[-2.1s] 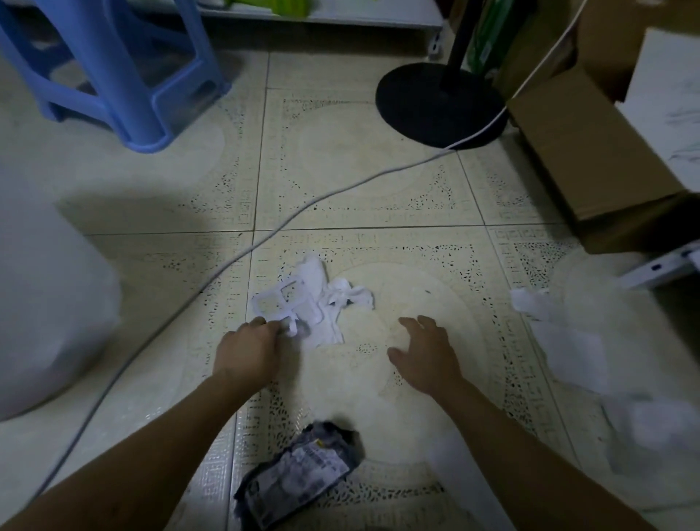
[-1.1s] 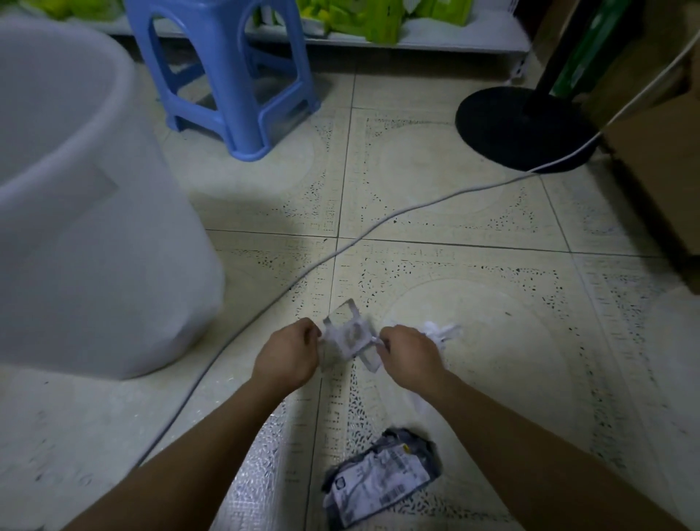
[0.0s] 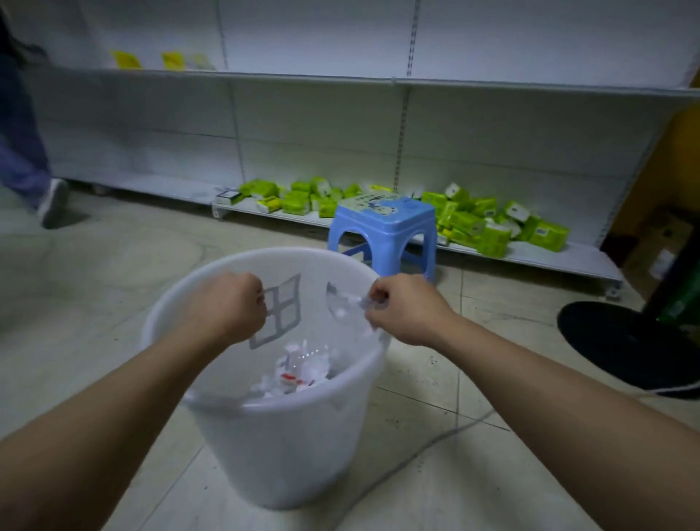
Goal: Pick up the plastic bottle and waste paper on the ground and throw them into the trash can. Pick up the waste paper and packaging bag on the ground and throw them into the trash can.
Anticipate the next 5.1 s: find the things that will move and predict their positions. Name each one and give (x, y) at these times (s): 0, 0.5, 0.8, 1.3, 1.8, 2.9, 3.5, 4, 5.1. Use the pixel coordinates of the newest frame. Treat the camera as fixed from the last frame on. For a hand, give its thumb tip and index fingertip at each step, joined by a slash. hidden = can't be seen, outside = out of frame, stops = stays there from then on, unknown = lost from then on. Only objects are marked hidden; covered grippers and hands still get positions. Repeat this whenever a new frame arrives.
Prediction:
white tissue piece: outside outside outside outside outside outside outside (549, 289) hidden
large white tissue: outside outside outside outside outside hidden outside (624, 315) hidden
left hand: (262, 295)/(258, 292) (400, 339)/(397, 311) (515, 438)/(514, 402) outside outside outside outside (537, 284)/(533, 282) (526, 481)/(521, 437)
right hand: (367, 312)/(366, 303) (427, 338)/(428, 303) (586, 476)/(575, 425) outside outside unknown

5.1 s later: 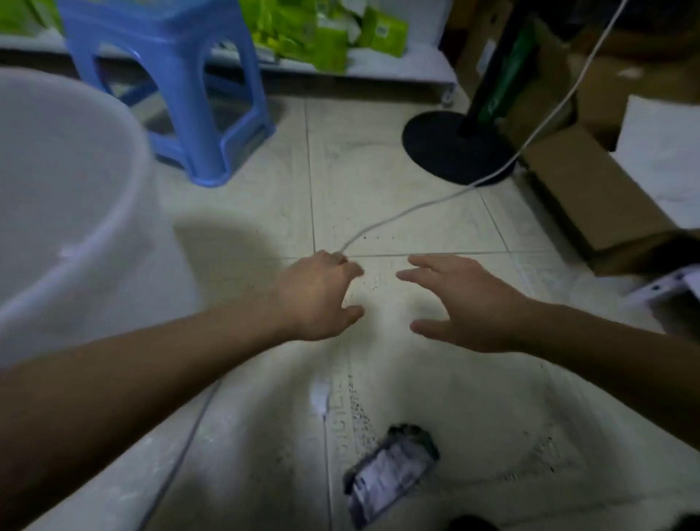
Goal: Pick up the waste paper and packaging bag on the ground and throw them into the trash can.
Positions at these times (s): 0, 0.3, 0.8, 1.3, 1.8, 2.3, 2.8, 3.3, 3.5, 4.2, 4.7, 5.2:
small white paper scrap: (319, 396) (346, 373) (394, 332) (264, 59) hidden hidden hidden hidden hidden hidden hidden hidden
dark packaging bag with white label: (390, 473) (387, 475) (419, 369) (375, 115) (55, 201) (18, 280) stops
left hand: (364, 305)/(360, 264) (343, 404)/(332, 367) (402, 335)/(398, 332) (276, 69)/(273, 59) outside (357, 66)/(347, 22) outside unknown
right hand: (405, 326)/(395, 267) (419, 480)/(390, 413) (456, 373)/(454, 354) (412, 104)/(424, 90) outside (371, 82)/(394, 15) outside unknown

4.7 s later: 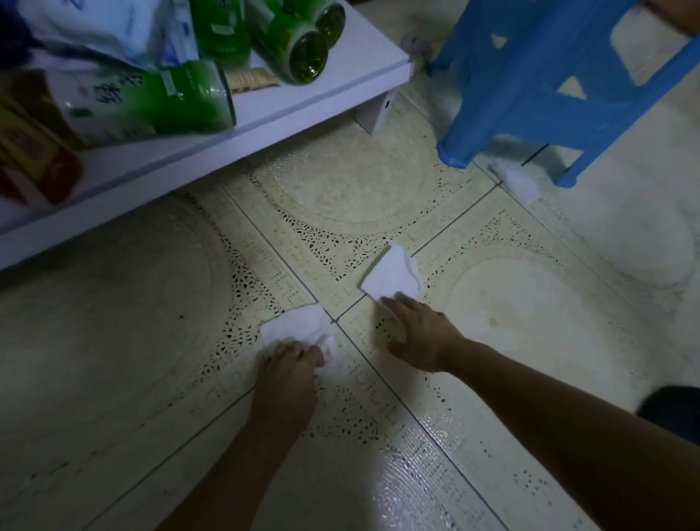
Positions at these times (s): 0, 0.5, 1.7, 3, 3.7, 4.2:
thin white tissue: (334, 363) (298, 426) hidden hidden hidden hidden
long wrinkled white tissue: (297, 331) (313, 362) (471, 231) (361, 255) hidden hidden
folded square white tissue: (392, 277) (402, 368) (517, 215) (401, 247) hidden hidden
white tissue strip: (516, 181) (516, 181) (516, 181) (417, 266) hidden hidden
left hand: (306, 372)/(324, 354) (273, 380)/(294, 375) (516, 212)/(519, 208) (383, 260)/(370, 228) unknown
right hand: (386, 343)/(384, 293) (408, 389)/(400, 363) (542, 217)/(535, 224) (414, 254)/(409, 231) unknown

